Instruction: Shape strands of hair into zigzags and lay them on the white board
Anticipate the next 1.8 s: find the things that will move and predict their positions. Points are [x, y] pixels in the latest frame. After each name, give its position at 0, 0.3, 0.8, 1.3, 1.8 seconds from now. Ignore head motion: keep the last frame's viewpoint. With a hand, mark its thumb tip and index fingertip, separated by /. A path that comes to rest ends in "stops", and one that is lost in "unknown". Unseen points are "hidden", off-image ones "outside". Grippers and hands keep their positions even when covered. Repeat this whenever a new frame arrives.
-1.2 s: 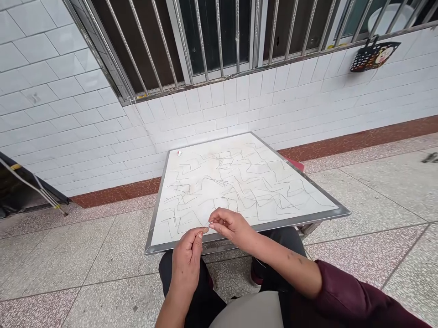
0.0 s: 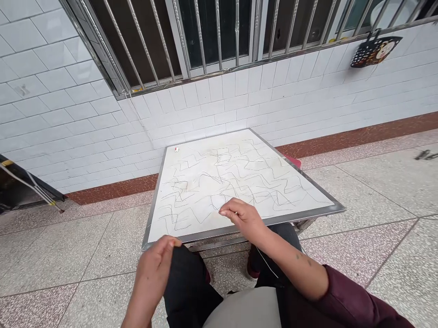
thin strand of hair: [219, 213] [205, 234] [213, 222] [207, 235] [200, 240]
left hand: [177, 240]/[184, 242] [202, 244]/[200, 228] [177, 235]/[178, 222] [206, 233]/[207, 225] [194, 231]/[195, 225]
right hand: [218, 214]/[217, 220] [207, 232]/[206, 235] [213, 222]/[214, 226] [204, 232]/[208, 244] [201, 246]/[204, 254]

